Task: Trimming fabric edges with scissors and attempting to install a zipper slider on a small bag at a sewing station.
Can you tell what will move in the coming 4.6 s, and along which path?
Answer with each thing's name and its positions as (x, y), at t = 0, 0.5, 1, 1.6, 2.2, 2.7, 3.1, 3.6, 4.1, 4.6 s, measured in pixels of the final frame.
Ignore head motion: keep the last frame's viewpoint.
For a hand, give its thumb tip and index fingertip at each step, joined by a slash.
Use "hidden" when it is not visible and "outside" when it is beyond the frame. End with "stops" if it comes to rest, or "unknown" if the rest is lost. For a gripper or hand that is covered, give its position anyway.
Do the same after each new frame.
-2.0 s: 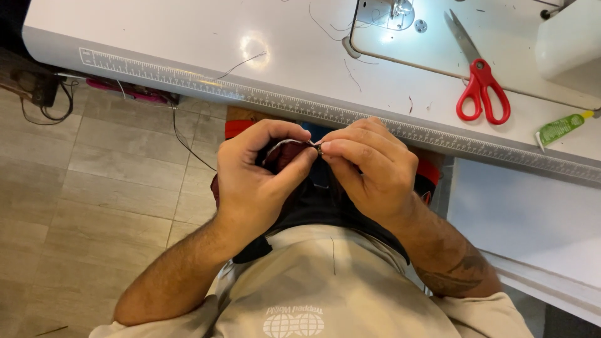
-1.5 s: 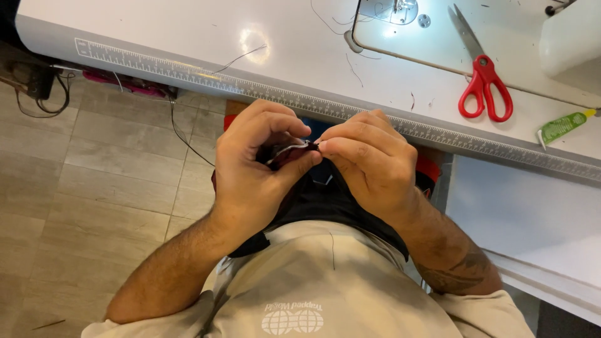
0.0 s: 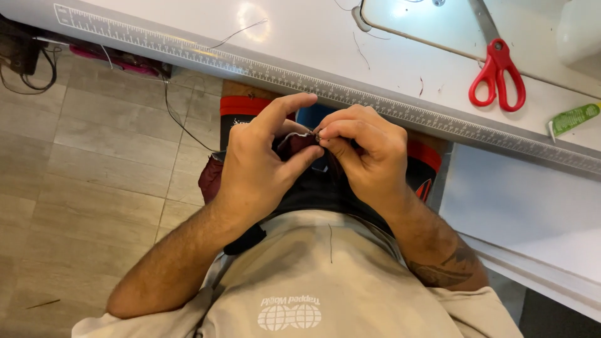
maroon quilted zipper bag: (293, 148) (293, 154) (281, 159) (272, 157) (266, 171) (261, 180) (269, 161) (275, 9) outside (253, 6)
small metal zipper slider: (317, 138) (314, 143) (305, 148) (297, 150) (291, 162) (291, 161) (299, 148) outside outside outside
left hand: (321, 151)/(313, 100) (311, 146)/(313, 123) (304, 153)/(298, 120) (301, 154)/(294, 132) (287, 167)/(288, 145) (283, 159)/(287, 152) (293, 154)/(293, 127) outside outside outside
right hand: (322, 132)/(322, 138) (325, 137)/(322, 147) (311, 145)/(308, 145) (307, 146)/(303, 152) (298, 162)/(298, 164) (299, 164)/(295, 167) (300, 147)/(304, 149) outside outside outside

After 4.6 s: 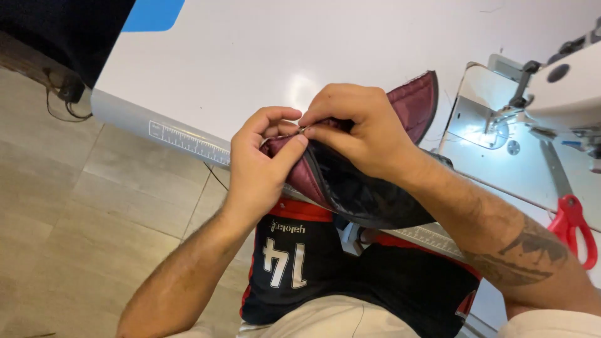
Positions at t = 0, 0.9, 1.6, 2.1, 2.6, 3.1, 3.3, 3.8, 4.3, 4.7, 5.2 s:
maroon quilted zipper bag: (355, 174) (353, 169) (354, 170) (355, 172) (349, 176) (349, 180) (352, 183) (355, 185) (347, 185) (349, 186) (344, 187)
small metal zipper slider: (301, 131) (307, 134) (307, 137) (308, 136) (303, 143) (304, 144) (304, 146) (302, 144) (301, 143) (304, 146) (306, 146)
left hand: (302, 136)/(301, 118) (301, 142)/(293, 120) (301, 138)/(300, 133) (303, 133)/(306, 143) (304, 128)/(295, 146) (301, 130)/(293, 144) (302, 131)/(289, 148) (303, 137)/(301, 151) (298, 131)/(290, 142) (300, 136)/(293, 145) (299, 154)/(297, 163)
right hand: (301, 129)/(300, 126) (312, 130)/(313, 134) (311, 135)/(313, 141) (307, 136)/(309, 143) (306, 128)/(313, 149) (309, 129)/(314, 148) (309, 127)/(313, 147) (306, 133)/(313, 143) (309, 137)/(311, 142) (310, 140)/(315, 145) (313, 142)/(317, 144)

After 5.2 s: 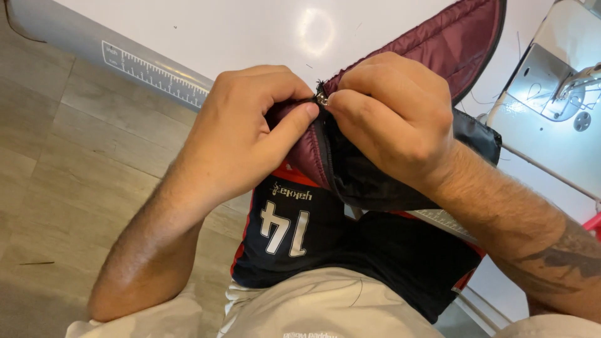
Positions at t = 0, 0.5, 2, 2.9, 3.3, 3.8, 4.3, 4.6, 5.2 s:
maroon quilted zipper bag: (368, 161) (371, 160) (350, 91) (406, 307) (368, 270) (384, 332) outside outside outside
small metal zipper slider: (322, 99) (321, 95) (330, 127) (481, 316) (469, 308) outside outside (561, 292) hidden
left hand: (310, 109)/(306, 121) (312, 96)/(310, 111) (244, 75)/(251, 121) outside/(342, 290) (342, 300)/(341, 266) (401, 318)/(430, 239) (420, 324)/(410, 324) (420, 336)/(355, 312) outside
right hand: (334, 93)/(339, 96) (333, 90)/(333, 98) (349, 112)/(347, 122) (493, 313)/(498, 322) (500, 298)/(485, 310) outside outside (593, 282)/(590, 294) (442, 328)/(443, 326)

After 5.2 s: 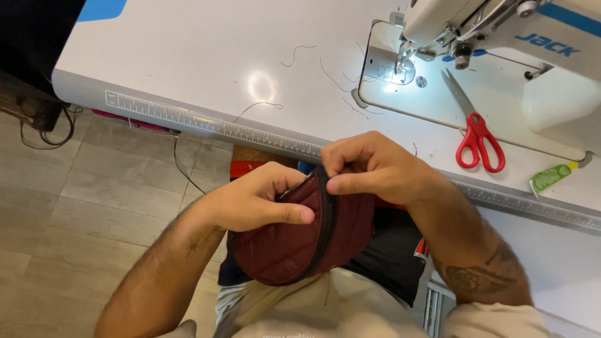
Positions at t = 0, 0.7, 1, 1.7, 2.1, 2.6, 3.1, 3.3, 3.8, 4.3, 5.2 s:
maroon quilted zipper bag: (308, 233) (291, 193) (265, 214) (221, 208) (249, 232) (264, 257) (252, 255) (258, 255) (266, 260) (266, 262) (271, 267)
small metal zipper slider: hidden hidden hidden hidden hidden (319, 204) (354, 187) (355, 188) (353, 197) (349, 203) (341, 215)
left hand: (317, 215)/(310, 219) (210, 156)/(215, 144) (224, 166)/(221, 155) (269, 153)/(265, 156) (293, 169)/(284, 177) (307, 206)/(290, 215) (305, 202)/(297, 208) (315, 201)/(301, 216) (324, 218)/(312, 221) (326, 218)/(316, 222) (330, 225)/(313, 234)
right hand: (325, 185)/(330, 190) (378, 156)/(373, 163) (345, 204)/(339, 201) (326, 242)/(322, 241) (333, 236)/(327, 231) (322, 204)/(321, 209) (349, 193)/(345, 179) (352, 193)/(349, 183) (350, 202)/(348, 192) (351, 204)/(343, 193) (336, 220)/(347, 214)

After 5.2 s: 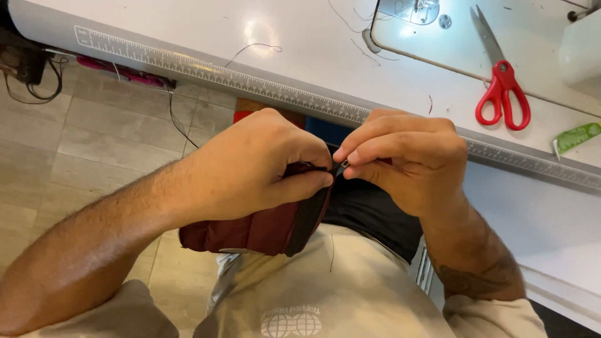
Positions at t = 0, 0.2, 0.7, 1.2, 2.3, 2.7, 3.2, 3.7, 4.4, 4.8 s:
maroon quilted zipper bag: (263, 221) (263, 221) (263, 218) (263, 217) (270, 224) (276, 224) (279, 222) (277, 225) (294, 237) (295, 238)
small metal zipper slider: (344, 165) (342, 161) (341, 159) (336, 161) (335, 172) (339, 174) (342, 173) (339, 179) (330, 196) (328, 199)
left hand: (330, 177)/(311, 186) (328, 176)/(313, 184) (331, 173)/(316, 183) (329, 169)/(303, 183) (328, 164)/(319, 169) (333, 168)/(328, 168) (338, 163)/(337, 163) (337, 168)/(339, 166) (330, 181)/(319, 185) (325, 183)/(317, 187)
right hand: (338, 170)/(351, 164) (336, 167)/(349, 161) (338, 163)/(346, 156) (337, 159)/(339, 156) (339, 168)/(332, 166) (337, 170)/(338, 170) (348, 168)/(344, 162) (343, 174)/(341, 168) (332, 189)/(338, 183) (331, 194)/(335, 185)

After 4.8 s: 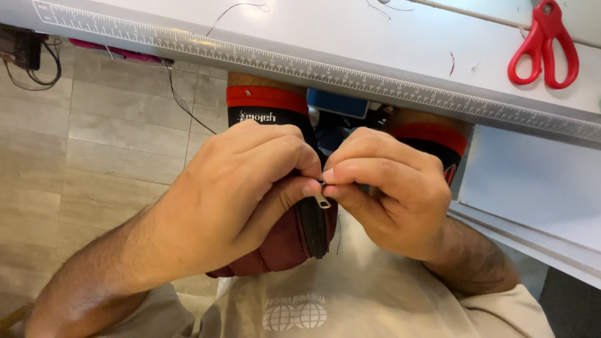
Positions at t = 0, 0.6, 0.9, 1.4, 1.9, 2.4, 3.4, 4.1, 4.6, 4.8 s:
maroon quilted zipper bag: (284, 242) (293, 247) (295, 248) (293, 244) (294, 245) (304, 247) (313, 248) (312, 240) (219, 193) (227, 209)
small metal zipper slider: (322, 194) (328, 207) (327, 207) (319, 180) (321, 181) (329, 176) hidden hidden hidden hidden
left hand: (316, 178)/(308, 181) (323, 192)/(314, 199) (319, 190)/(308, 197) (319, 187)/(308, 193) (321, 191)/(311, 194) (330, 183)/(321, 184) (319, 197)/(321, 210) (357, 190)/(344, 183) (282, 155)/(237, 172) (297, 163)/(232, 163)
right hand: (326, 188)/(330, 176) (331, 197)/(336, 201) (329, 193)/(334, 198) (335, 198)/(339, 197) (339, 201)/(345, 197) (392, 161)/(417, 141) (437, 181)/(423, 138) (356, 168)/(367, 163) (519, 61)/(560, 27) (522, 65)/(563, 9)

